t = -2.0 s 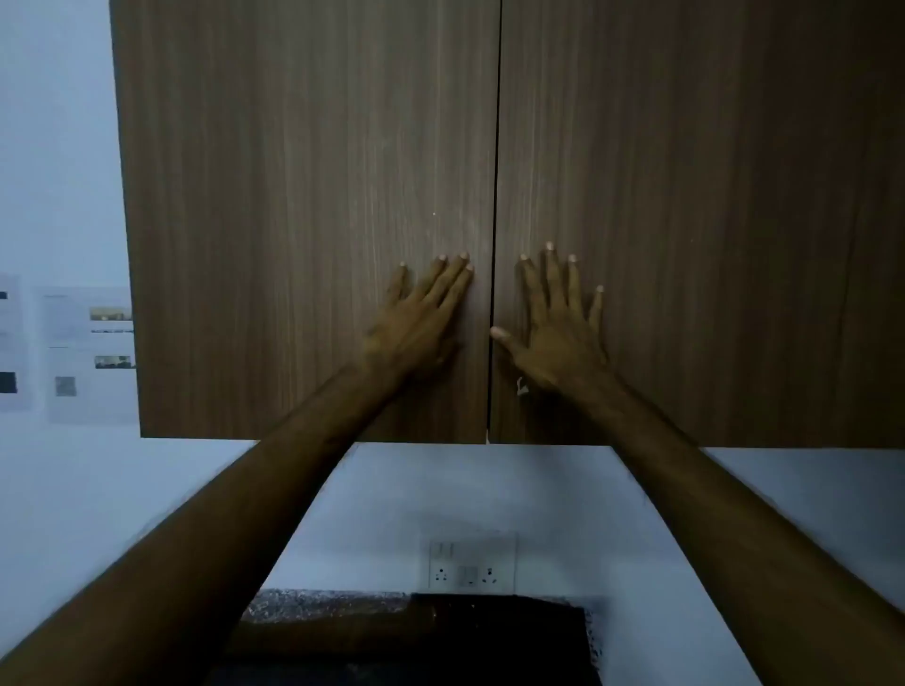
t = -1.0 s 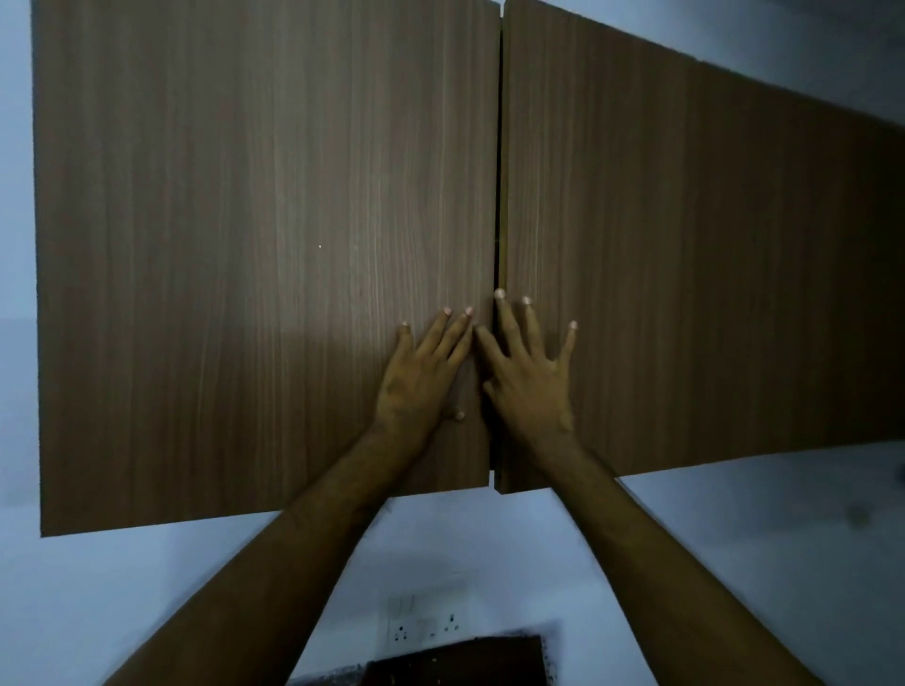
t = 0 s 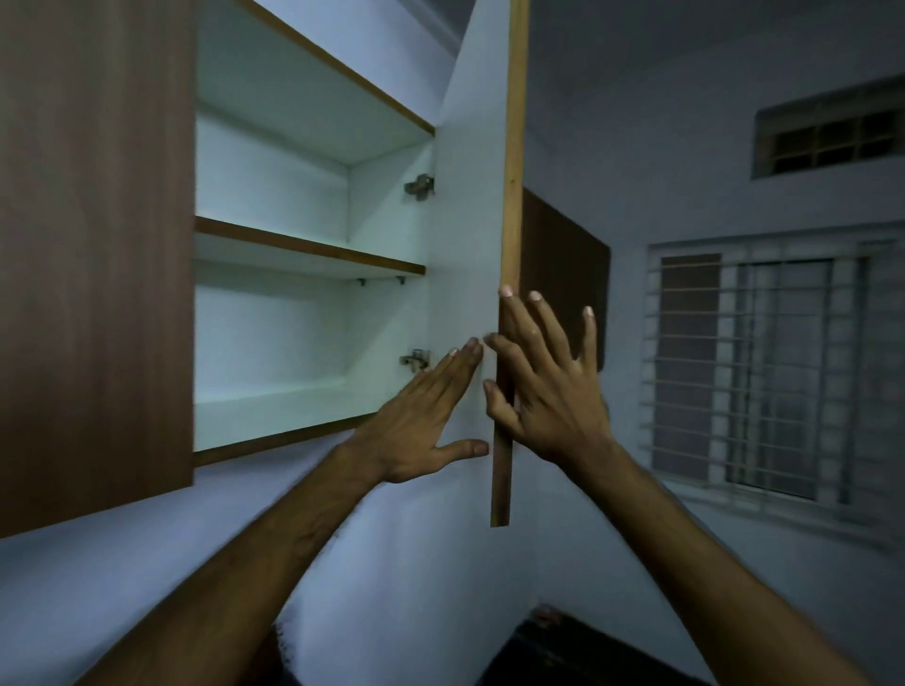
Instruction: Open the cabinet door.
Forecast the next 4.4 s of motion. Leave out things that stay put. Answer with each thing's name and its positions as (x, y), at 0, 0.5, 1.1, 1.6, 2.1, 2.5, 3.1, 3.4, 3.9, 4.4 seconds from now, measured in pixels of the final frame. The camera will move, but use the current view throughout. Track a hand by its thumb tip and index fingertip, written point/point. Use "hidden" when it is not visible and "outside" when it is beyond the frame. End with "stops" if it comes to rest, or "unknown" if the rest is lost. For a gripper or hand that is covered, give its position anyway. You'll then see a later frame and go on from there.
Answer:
wooden cabinet door with white inside: (478, 248) (532, 253) (556, 274) (565, 275) (488, 274) stops
wooden cabinet door with white inside: (93, 255) (93, 255) (93, 255) (93, 255) (93, 255) (93, 255) (93, 255) (55, 190) (39, 124) hidden
left hand: (492, 441)/(477, 346) (583, 434)/(553, 331) (602, 416)/(582, 339) (568, 409)/(570, 345) (330, 380)/(359, 300) (73, 368)/(167, 269) (119, 322)/(199, 271) (150, 322)/(191, 275) (243, 332)/(253, 256) unknown
right hand: (489, 380)/(491, 338) (554, 377)/(575, 313) (579, 392)/(604, 340) (576, 390)/(601, 340) (391, 390)/(411, 337) (140, 359)/(183, 299) (106, 364)/(177, 307) (147, 365)/(202, 311) (164, 396)/(201, 349) unknown

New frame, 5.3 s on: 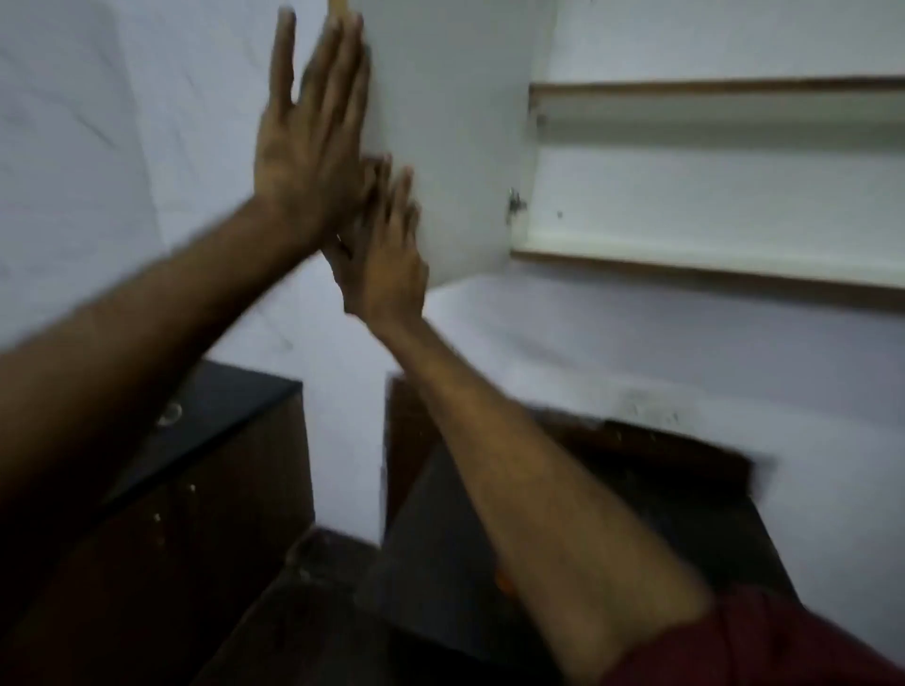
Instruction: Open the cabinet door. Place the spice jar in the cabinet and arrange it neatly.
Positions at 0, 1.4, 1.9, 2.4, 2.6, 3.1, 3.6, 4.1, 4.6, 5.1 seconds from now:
wooden cabinet door with white inside: (441, 127) (441, 173) stops
steel-lidded jar of orange powder: (505, 580) (507, 480) (602, 248) (609, 209) (600, 209) (581, 208) (577, 212) (571, 214) (566, 217) (568, 221)
left hand: (379, 137)/(367, 33) (516, 496)/(477, 449) (570, 277)/(540, 217) (586, 217)/(581, 188) (589, 211)/(585, 185) (566, 226)/(562, 198) (571, 232)/(559, 212) (567, 236)/(558, 216) (567, 240)/(547, 227) (573, 244)/(552, 241)
right hand: (315, 237)/(373, 178) (506, 502)/(487, 461) (565, 276)/(553, 229) (594, 210)/(591, 187) (588, 211)/(596, 190) (567, 207)/(586, 187) (575, 205)/(571, 190) (568, 207)/(567, 200) (562, 212)/(564, 185) (587, 238)/(598, 242)

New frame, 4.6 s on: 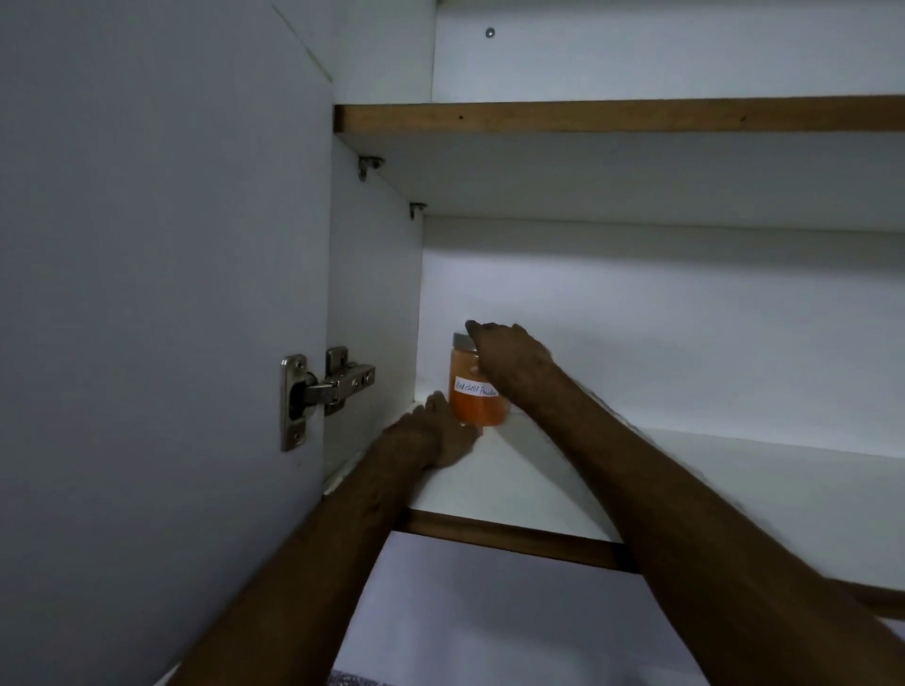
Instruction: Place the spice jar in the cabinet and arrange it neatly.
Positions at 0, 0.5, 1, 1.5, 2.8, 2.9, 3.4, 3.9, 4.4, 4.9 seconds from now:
steel-lidded jar of cloves: outside outside outside outside (766, 576) (705, 484) (592, 432) (569, 392) (563, 390) (557, 389)
steel-lidded jar of cinnamon: hidden hidden outside outside hidden outside (725, 447) (654, 405) (647, 398) (640, 397)
left hand: (481, 425)/(448, 393) (491, 450)/(453, 426) outside/(464, 651) outside (827, 432)/(679, 316) (761, 402)/(664, 304) (628, 391)/(603, 350) (557, 360)/(581, 345) (591, 356)/(559, 321) (554, 360)/(562, 323)
right hand: (469, 372)/(471, 323) (518, 446)/(542, 438) (533, 618)/(566, 520) outside outside/(818, 368) (840, 427)/(789, 338) (651, 395)/(691, 370) (644, 370)/(633, 350) (599, 363)/(622, 340) (613, 373)/(623, 343)

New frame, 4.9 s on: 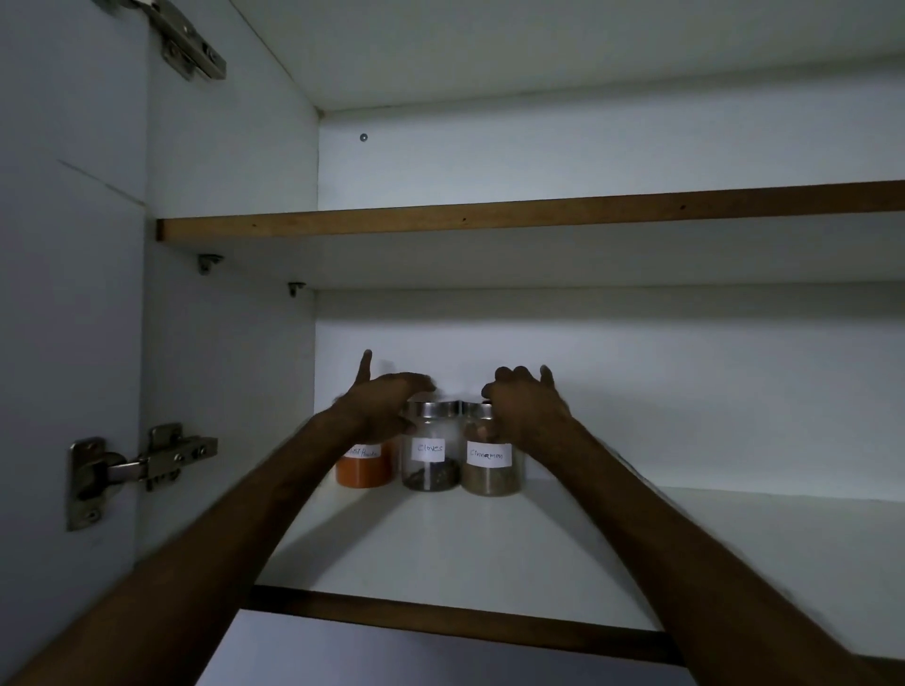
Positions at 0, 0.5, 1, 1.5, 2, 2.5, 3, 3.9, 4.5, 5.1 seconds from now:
steel-lidded jar of cinnamon: outside outside outside outside outside outside outside (543, 468) (559, 455) (552, 453)
steel-lidded jar of black pepper: outside outside outside outside outside outside outside (628, 484) (631, 463) (618, 457)
left hand: (421, 418)/(434, 382) (423, 427)/(440, 391) (432, 439)/(444, 383) outside/(455, 635) outside outside outside (523, 437)/(542, 410) (548, 422)/(541, 405) (547, 430)/(557, 405)
right hand: (474, 428)/(491, 397) (467, 431)/(480, 406) (463, 435)/(487, 374) outside/(495, 632) outside outside outside (580, 425)/(632, 426) (574, 404)/(612, 394) (591, 434)/(599, 404)

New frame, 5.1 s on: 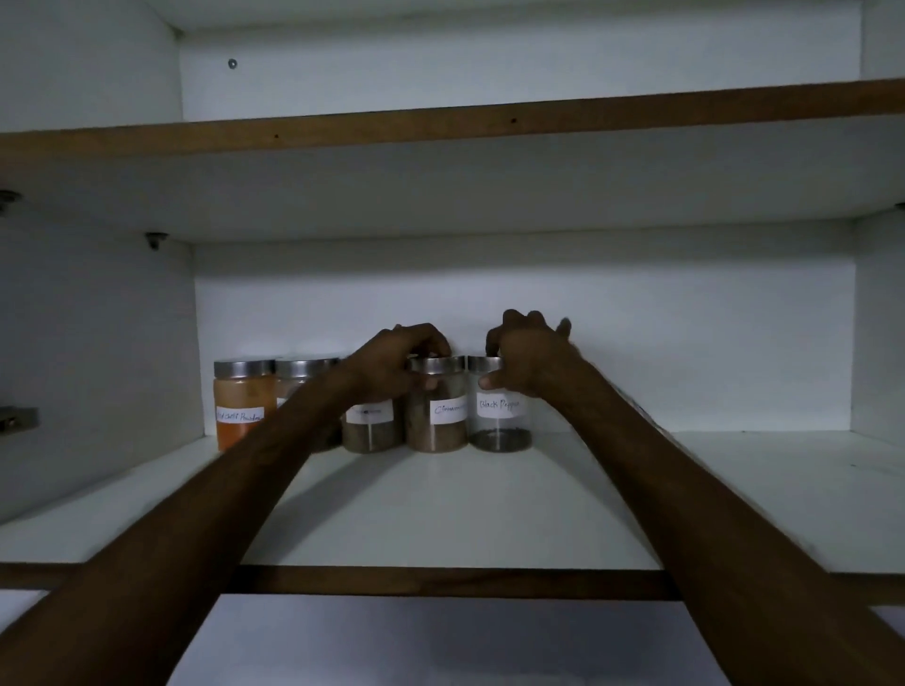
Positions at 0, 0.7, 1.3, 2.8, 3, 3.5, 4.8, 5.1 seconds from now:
steel-lidded jar of cloves: (304, 389) (304, 389) (308, 407) (302, 403) stops
steel-lidded jar of black pepper: (499, 405) (498, 406) (494, 383) (496, 403) stops
left hand: (436, 383)/(447, 356) (437, 382)/(442, 356) (301, 384)/(311, 349) (441, 390)/(446, 342) (441, 386)/(441, 330) (408, 630)/(428, 521) outside outside
right hand: (481, 384)/(493, 354) (483, 386)/(488, 352) (350, 388)/(362, 376) (488, 393)/(490, 367) (479, 394)/(490, 334) (394, 589)/(413, 470) outside outside

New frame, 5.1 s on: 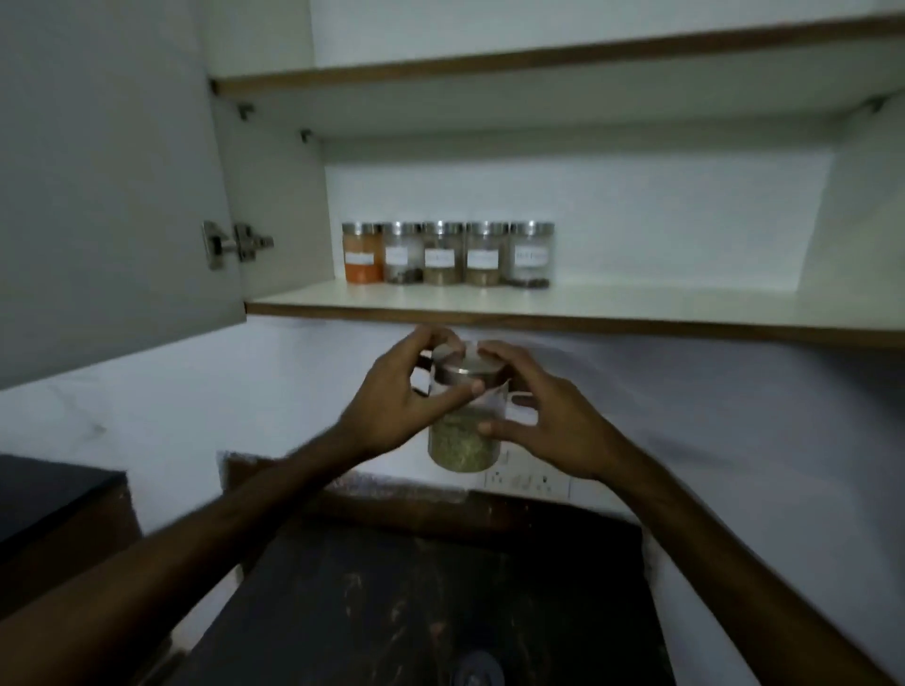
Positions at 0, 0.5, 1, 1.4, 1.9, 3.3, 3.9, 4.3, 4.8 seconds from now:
steel-lidded jar of green fennel seeds: (467, 410) (541, 259) (566, 254) (563, 253) (564, 253) (574, 259) stops
dark-lidded jar of tan powder: (478, 670) (478, 670) (478, 670) (478, 670) (478, 670) (478, 670) outside (506, 609) (646, 320)
left hand: (477, 386)/(462, 352) (549, 233)/(546, 216) (528, 232)/(536, 202) (530, 244)/(538, 216) (529, 243)/(536, 214) (503, 431)/(508, 380) outside/(472, 638) (503, 640)/(517, 558) (646, 336)/(653, 279)
right hand: (473, 426)/(478, 345) (547, 264)/(563, 214) (590, 224)/(597, 218) (575, 229)/(587, 221) (569, 234)/(585, 226) (508, 422)/(533, 372) outside/(475, 633) (498, 633)/(523, 558) (656, 308)/(669, 273)

